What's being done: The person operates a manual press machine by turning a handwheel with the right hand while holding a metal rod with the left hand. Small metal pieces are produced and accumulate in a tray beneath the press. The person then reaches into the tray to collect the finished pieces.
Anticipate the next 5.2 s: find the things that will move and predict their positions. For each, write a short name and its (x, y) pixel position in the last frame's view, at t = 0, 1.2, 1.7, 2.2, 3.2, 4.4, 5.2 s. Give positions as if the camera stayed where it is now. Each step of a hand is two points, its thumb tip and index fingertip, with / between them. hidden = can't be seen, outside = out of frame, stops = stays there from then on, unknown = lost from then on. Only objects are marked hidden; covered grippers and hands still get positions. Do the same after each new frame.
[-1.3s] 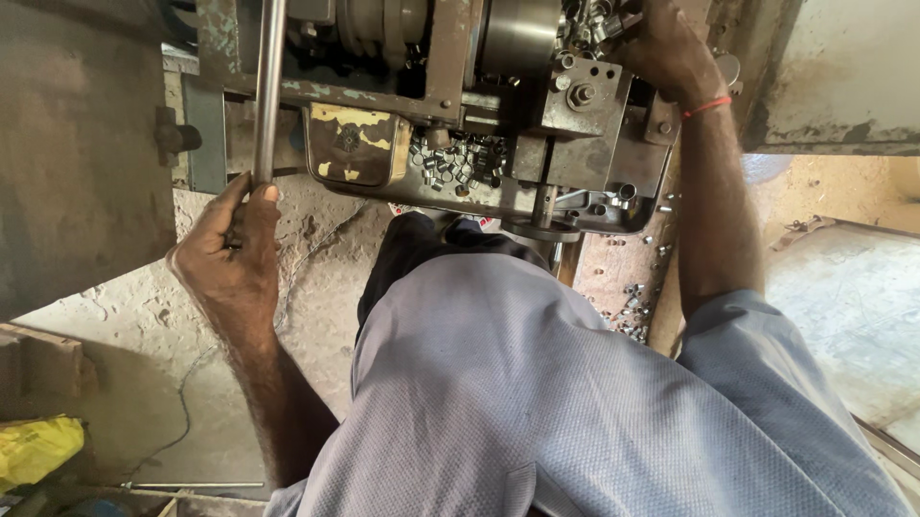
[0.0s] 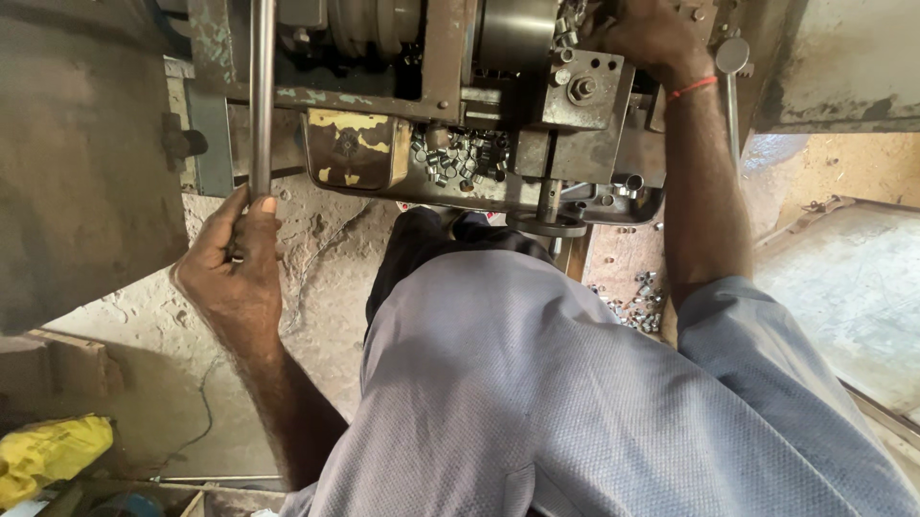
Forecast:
left hand: (268, 205)/(242, 185) (259, 204)/(236, 182) (252, 209)/(232, 195) (246, 200)/(231, 186) stops
right hand: (588, 42)/(593, 19) outside unknown

